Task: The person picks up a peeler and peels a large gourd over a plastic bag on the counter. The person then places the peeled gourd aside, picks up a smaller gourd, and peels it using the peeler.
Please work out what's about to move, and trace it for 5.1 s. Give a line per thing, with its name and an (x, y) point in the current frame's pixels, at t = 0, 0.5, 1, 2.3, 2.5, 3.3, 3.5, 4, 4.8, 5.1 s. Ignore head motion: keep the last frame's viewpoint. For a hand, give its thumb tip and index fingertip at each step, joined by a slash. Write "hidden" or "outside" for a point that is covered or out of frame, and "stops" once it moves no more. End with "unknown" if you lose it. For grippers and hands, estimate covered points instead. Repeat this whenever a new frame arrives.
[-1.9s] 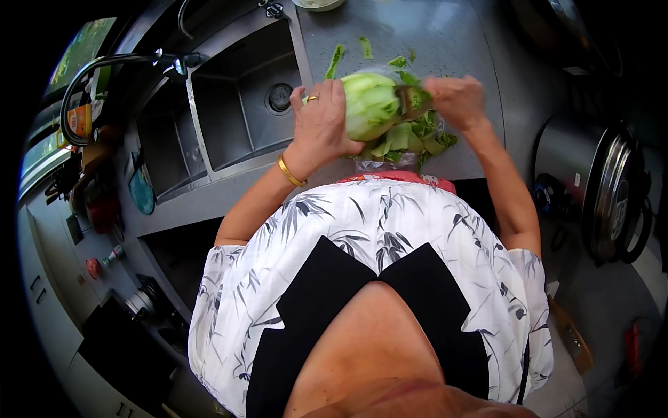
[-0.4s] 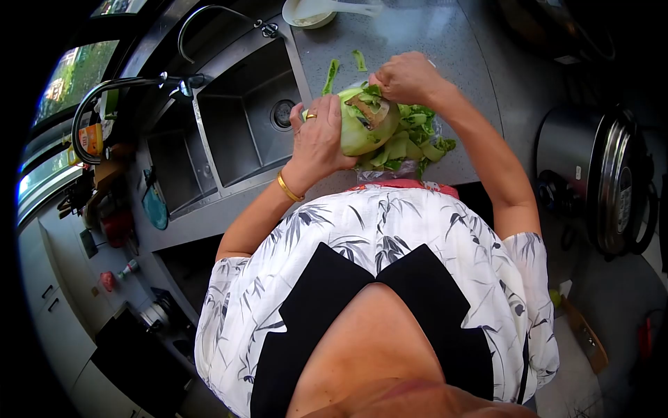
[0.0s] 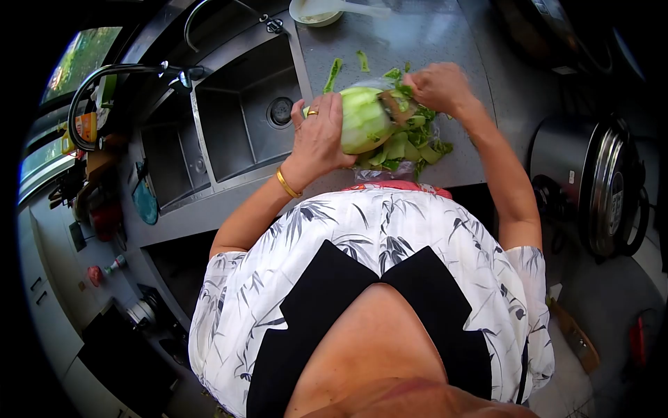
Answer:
large pale green gourd with a cut end: (361, 120) (364, 118) (361, 119) (329, 108) (317, 115) (327, 107) (332, 102) (234, 121) (200, 192) (187, 193)
metal peeler: (398, 102) (421, 101) (430, 108) hidden hidden hidden hidden hidden (404, 94) (404, 94)
left hand: (352, 153)/(341, 95) (350, 151)/(341, 93) (350, 153)/(338, 94) (326, 127)/(299, 112) (376, 126)/(361, 99) (299, 113)/(276, 108) (303, 100)/(297, 100) (207, 136)/(216, 127) (178, 206)/(183, 197) (160, 196)/(152, 196)
right hand: (403, 76)/(423, 90) (427, 84)/(440, 92) (441, 83)/(452, 92) (374, 100)/(367, 83) (377, 95)/(362, 82) (356, 79)/(354, 85) (353, 75)/(357, 81) (230, 95)/(241, 80) (196, 178)/(194, 161) (339, 114)/(335, 99)

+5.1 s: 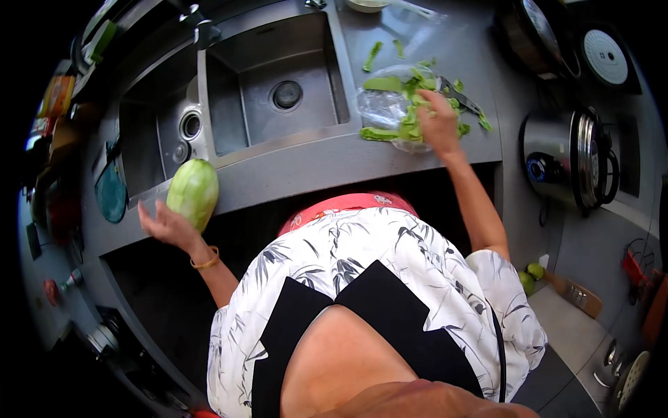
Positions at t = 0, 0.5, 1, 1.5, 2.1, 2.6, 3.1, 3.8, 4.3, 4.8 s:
metal peeler: (457, 97) (448, 89) (493, 105) (484, 92) (475, 74) (471, 58) (458, 90) (465, 118) (488, 105) (478, 94)
left hand: (156, 200)/(142, 201) (381, 61)/(368, 50) (401, 38)/(389, 36) (417, 58)/(413, 48) (411, 52)/(405, 43) (459, 68)/(459, 68) (411, 98)/(429, 92) (459, 86)/(451, 64) (462, 75)/(456, 66) (421, 99)/(422, 93)
right hand: (423, 107)/(420, 91) (465, 102)/(461, 93) (490, 123)/(493, 117) (481, 111)/(479, 111) (477, 96)/(473, 84) (467, 76)/(462, 67) (470, 107)/(463, 93) (458, 133)/(466, 125) (471, 123)/(472, 118) (466, 103)/(467, 96)

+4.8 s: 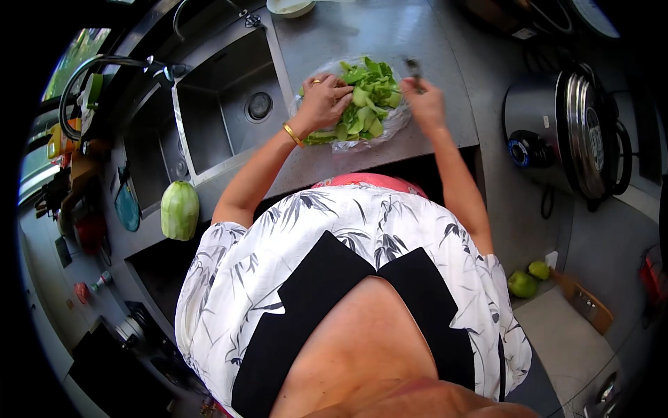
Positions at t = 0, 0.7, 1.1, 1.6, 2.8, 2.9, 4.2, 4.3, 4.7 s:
smaller green gourd: (523, 284) (523, 284) (523, 284) (523, 284) (523, 284) (523, 284) (517, 284) (518, 277) (488, 232)
metal peeler: (414, 73) (415, 65) (359, 82) (444, 110) (498, 298) (508, 294) (505, 297) (502, 288) (489, 232)
left hand: (347, 96)/(349, 89) (294, 133)/(292, 126) (314, 143)/(302, 140) (332, 96)/(324, 86) (352, 35)/(347, 32) (354, 39)/(351, 38) (509, 284)/(517, 265) (504, 277)/(521, 259) (462, 232)/(484, 190)
right hand: (398, 87)/(406, 79) (413, 81)/(417, 80) (359, 92)/(360, 84) (438, 120)/(440, 117) (491, 288)/(490, 290) (504, 287)/(502, 294) (505, 280)/(497, 282) (499, 270)/(501, 267) (454, 217)/(487, 196)

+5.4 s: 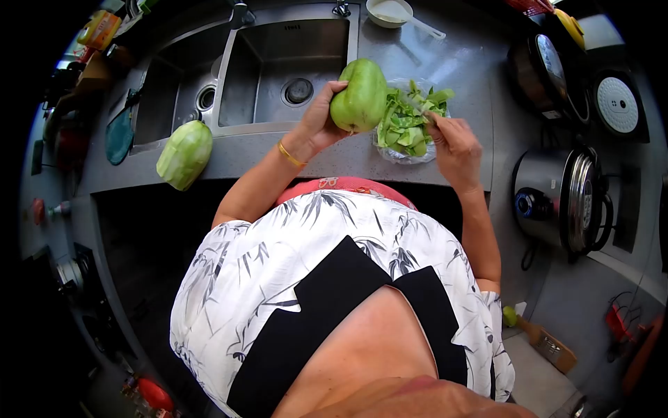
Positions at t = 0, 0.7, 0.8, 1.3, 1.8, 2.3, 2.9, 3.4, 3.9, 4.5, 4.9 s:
smaller green gourd: (360, 96) (390, 103) (390, 100) (395, 113) (401, 134) (426, 145) (440, 144) (447, 133) (447, 139) (452, 154) (442, 143)
metal peeler: (420, 111) (412, 123) (405, 122) (408, 134) (437, 115) (439, 149) (460, 135) (450, 161) (457, 158) (469, 134) (475, 118)
left hand: (347, 81)/(368, 89) (385, 88)/(392, 95) (386, 87)/(394, 95) (392, 103)/(394, 109) (391, 126)/(398, 124) (417, 132)/(420, 131) (417, 130)/(427, 135) (433, 111)/(441, 121) (433, 119)/(438, 125) (434, 132)/(444, 136) (423, 117)/(431, 125)
right hand: (430, 126)/(432, 115) (418, 93)/(445, 106) (412, 92)/(439, 106) (419, 99)/(441, 114) (450, 90)/(462, 104) (454, 117)/(467, 134) (479, 115)/(485, 130) (472, 132)/(482, 152) (478, 126)/(490, 147) (486, 113)/(491, 129) (469, 137)/(464, 118)

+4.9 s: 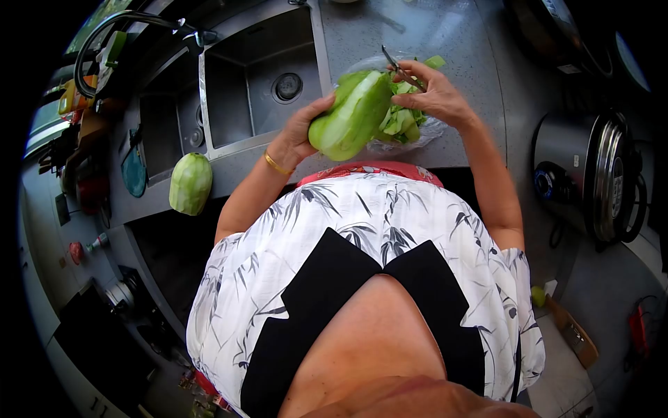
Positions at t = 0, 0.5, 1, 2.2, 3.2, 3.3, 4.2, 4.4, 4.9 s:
smaller green gourd: (351, 115) (327, 110) (336, 114) (343, 122) (345, 112) (345, 112) (338, 139) (337, 138) (343, 129)
metal peeler: (400, 69) (407, 86) (355, 145) (382, 120) (368, 128) (360, 134) (408, 96) (411, 94) (390, 73)
left hand: (329, 94)/(355, 95) (301, 96)/(328, 94) (316, 87)/(349, 90) (331, 96)/(359, 101) (332, 87)/(357, 90) (335, 87)/(358, 88) (321, 111)/(350, 109) (308, 121)/(348, 107) (330, 135)/(348, 97)
right hand: (392, 95)/(392, 73) (412, 100)/(425, 80) (365, 108)/(398, 125) (384, 80)/(410, 92) (383, 84)/(409, 103) (373, 90)/(400, 107) (419, 67)/(437, 81) (428, 66)/(444, 84) (380, 110)/(382, 96)

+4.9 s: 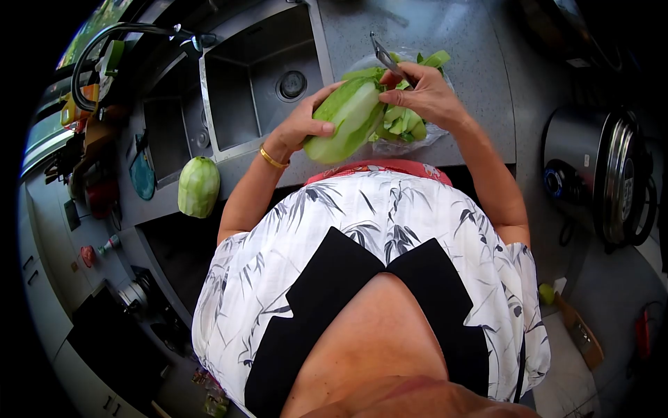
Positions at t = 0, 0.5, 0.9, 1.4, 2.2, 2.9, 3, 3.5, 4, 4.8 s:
smaller green gourd: (345, 119) (327, 115) (324, 111) (329, 111) (338, 110) (339, 123) (339, 123) (343, 124) (342, 130) (349, 132)
metal peeler: (389, 62) (403, 85) (353, 142) (342, 135) (343, 142) (395, 94) (405, 94) (384, 113) (397, 105) (406, 105)
left hand: (332, 126)/(350, 88) (298, 99)/(339, 93) (305, 92)/(338, 91) (314, 92)/(341, 89) (325, 91)/(356, 92) (324, 108)/(359, 110) (324, 107)/(360, 111) (331, 106)/(365, 111) (330, 128)/(362, 107) (339, 143)/(365, 104)
right hand: (381, 99)/(382, 85) (411, 86)/(426, 76) (363, 108)/(394, 122) (355, 93)/(383, 107) (353, 99)/(383, 114) (401, 59)/(425, 73) (410, 61)/(434, 76) (395, 72)/(422, 90) (407, 66)/(432, 81) (419, 70)/(443, 87)

